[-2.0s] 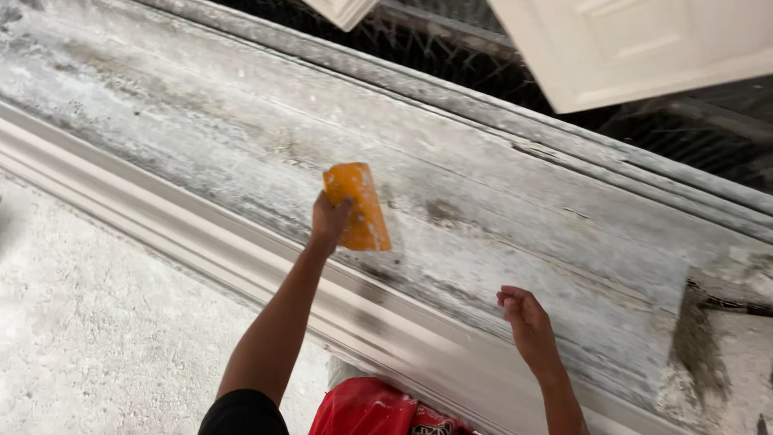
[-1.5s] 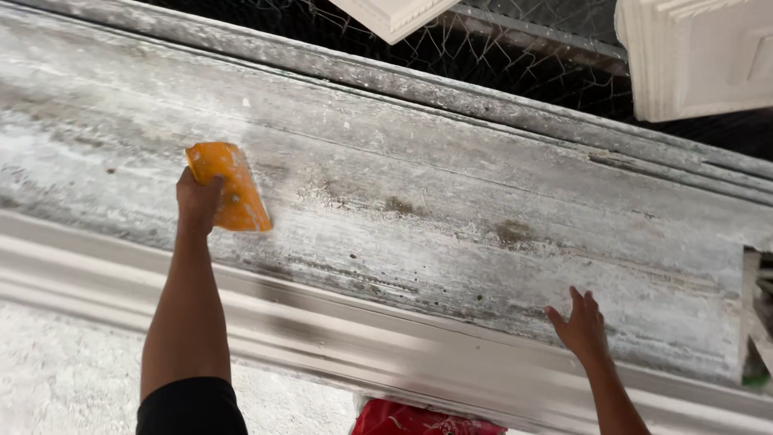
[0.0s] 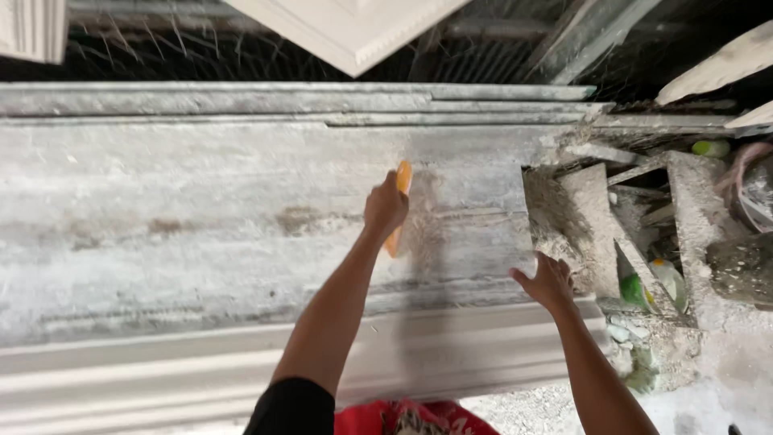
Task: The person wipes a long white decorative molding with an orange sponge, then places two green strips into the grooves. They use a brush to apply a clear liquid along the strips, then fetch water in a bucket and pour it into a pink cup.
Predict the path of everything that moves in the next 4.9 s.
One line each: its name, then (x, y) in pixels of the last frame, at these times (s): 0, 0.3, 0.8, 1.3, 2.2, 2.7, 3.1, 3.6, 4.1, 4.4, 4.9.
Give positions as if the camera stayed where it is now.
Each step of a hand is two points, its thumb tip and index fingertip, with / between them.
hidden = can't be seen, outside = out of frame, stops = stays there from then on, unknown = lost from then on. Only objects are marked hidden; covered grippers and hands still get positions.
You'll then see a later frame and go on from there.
orange plastic scraper: (400, 208) (320, 222) (448, 201) (478, 193) (468, 213) (538, 217) (333, 260) (520, 226) (460, 207) (475, 162) (415, 157)
left hand: (404, 191)/(396, 173) (320, 201)/(314, 186) (450, 183)/(442, 163) (488, 180)/(484, 161) (472, 200)/(458, 179) (547, 192)/(540, 173) (334, 244)/(329, 228) (527, 212)/(513, 194) (483, 188)/(475, 183) (465, 162)/(490, 146) (402, 159)/(413, 144)
right hand: (500, 265)/(534, 243) (498, 266)/(522, 257) (496, 271)/(530, 285) (499, 270)/(529, 275) (498, 276)/(529, 277) (507, 280)/(541, 271) (551, 286)/(560, 273) (574, 251)/(575, 242) (565, 261)/(563, 250) (584, 278)/(577, 270) (550, 268)/(544, 260)

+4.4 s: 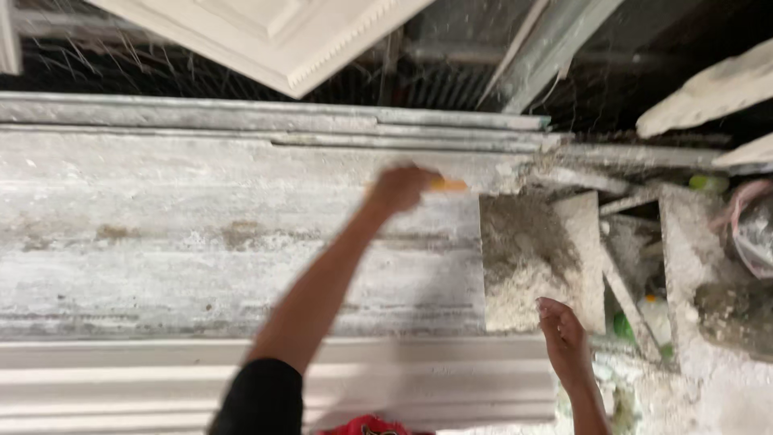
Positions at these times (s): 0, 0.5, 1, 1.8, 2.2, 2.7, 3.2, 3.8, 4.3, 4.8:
orange plastic scraper: (432, 186) (378, 178) (376, 177) (380, 173) (380, 171) (390, 184) (390, 168) (391, 185) (393, 169) (394, 175)
left hand: (422, 186)/(447, 171) (364, 179)/(377, 164) (367, 176)/(382, 167) (364, 176)/(376, 166) (372, 174)/(380, 161) (373, 180)/(388, 168) (372, 170)/(382, 161) (373, 179)/(390, 166) (385, 177)/(392, 165) (383, 180)/(394, 170)
right hand: (543, 313)/(540, 303) (509, 300)/(507, 290) (492, 285)/(488, 277) (475, 272)/(470, 264) (471, 272)/(467, 264) (479, 273)/(475, 266) (454, 262)/(461, 246) (447, 267)/(458, 251) stops

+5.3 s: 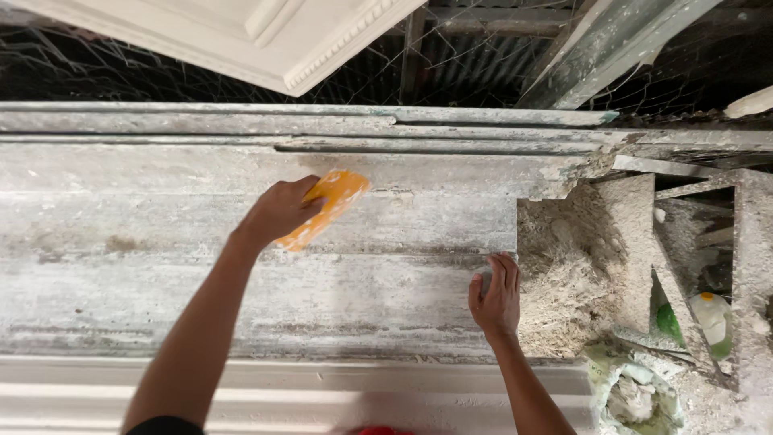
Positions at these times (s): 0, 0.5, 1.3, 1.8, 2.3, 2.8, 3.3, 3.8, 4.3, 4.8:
orange plastic scraper: (324, 208) (385, 185) (359, 232) (373, 221) (353, 232) (535, 214) (144, 352) outside outside outside
left hand: (326, 199)/(322, 184) (393, 186)/(399, 165) (357, 215)/(343, 197) (377, 202)/(369, 186) (362, 203)/(357, 186) (536, 212)/(532, 196) (126, 358)/(122, 336) outside outside outside
right hand: (477, 274)/(489, 256) (477, 275)/(488, 258) (471, 278)/(488, 261) (475, 270)/(493, 250) (482, 263)/(500, 241) (494, 265)/(520, 241) (464, 236)/(486, 219) (95, 358)/(92, 340) outside outside

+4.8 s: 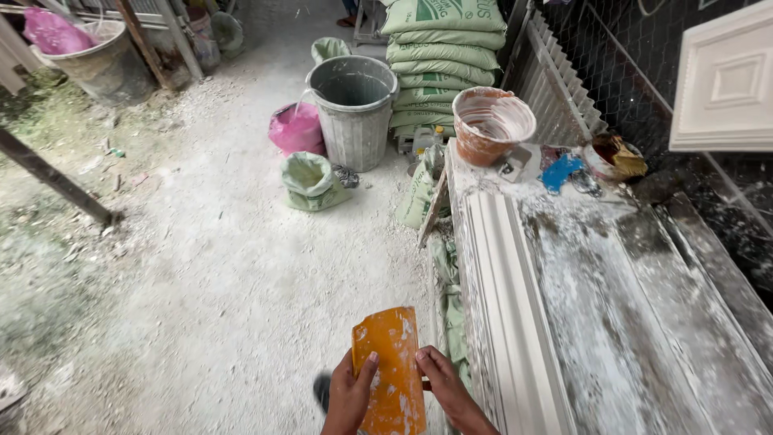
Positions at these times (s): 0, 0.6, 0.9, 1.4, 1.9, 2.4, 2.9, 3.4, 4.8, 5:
orange plastic scraper: (390, 371) (355, 174) (408, 169) (570, 131) (534, 153) (547, 168) (565, 164) stops
left hand: (373, 355)/(376, 349) (347, 176)/(347, 179) (402, 175)/(399, 180) (556, 137)/(554, 136) (532, 150)/(535, 149) (546, 172)/(537, 181) (586, 203)/(584, 205) (690, 285)/(697, 283) (582, 289)/(585, 291) (572, 288)/(573, 288)
right hand: (421, 355)/(417, 368) (420, 282)/(434, 284) (438, 241)/(448, 250) (558, 283)/(553, 290) (550, 275)/(552, 285) (547, 252)/(547, 262) (562, 290)/(556, 294) (567, 385)/(550, 388) outside outside

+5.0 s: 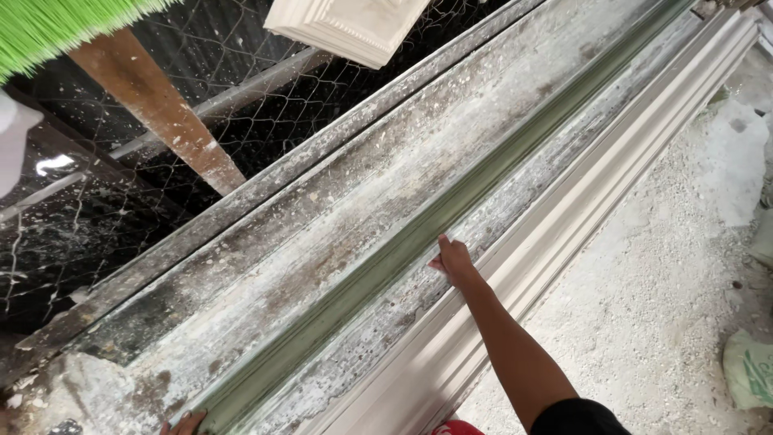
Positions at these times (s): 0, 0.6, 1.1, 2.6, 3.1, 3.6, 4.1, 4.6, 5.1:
long olive-green mold strip: (440, 219) (471, 215) (468, 219) (469, 227) stops
long dark green mold strip: hidden hidden hidden hidden (348, 133) (380, 172) (381, 186) (370, 187) (337, 197)
left hand: (228, 388)/(222, 382) (273, 406)/(262, 402) (241, 434)/(229, 413) (164, 315)/(141, 292) (179, 295)/(150, 305) (218, 348)/(222, 334) (231, 350)/(227, 348) (238, 350)/(226, 349) (232, 354)/(222, 348)
right hand: (439, 228)/(436, 243) (470, 221)/(472, 242) (459, 221)/(474, 217) (369, 238)/(378, 243) (388, 219)/(388, 232) (399, 193)/(385, 206) (389, 209)/(387, 219) (389, 209)/(387, 232) (380, 213)/(393, 224)

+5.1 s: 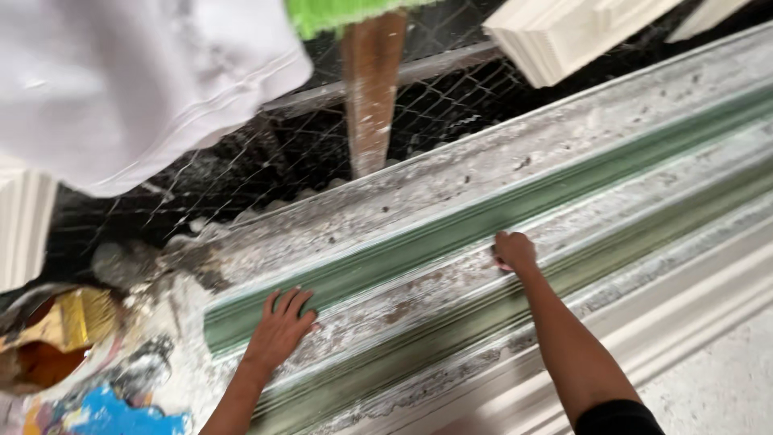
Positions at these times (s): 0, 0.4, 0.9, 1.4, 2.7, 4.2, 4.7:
long dark green mold strip: (498, 215) (471, 219) (455, 228) (432, 238) stops
wide paintbrush: (66, 321) (66, 321) (66, 321) (66, 321) (66, 321) outside (44, 326)
left hand: (318, 324)/(311, 316) (234, 311)/(216, 303) (229, 325)/(203, 331) (221, 352)/(203, 361) (163, 354)/(164, 370) outside (47, 317)/(44, 314)
right hand: (490, 233)/(498, 247) (484, 231)/(506, 224) (452, 254)/(482, 222) (455, 262)/(479, 224) (447, 311)/(450, 262) (300, 407)/(310, 379) (304, 412)/(314, 383)

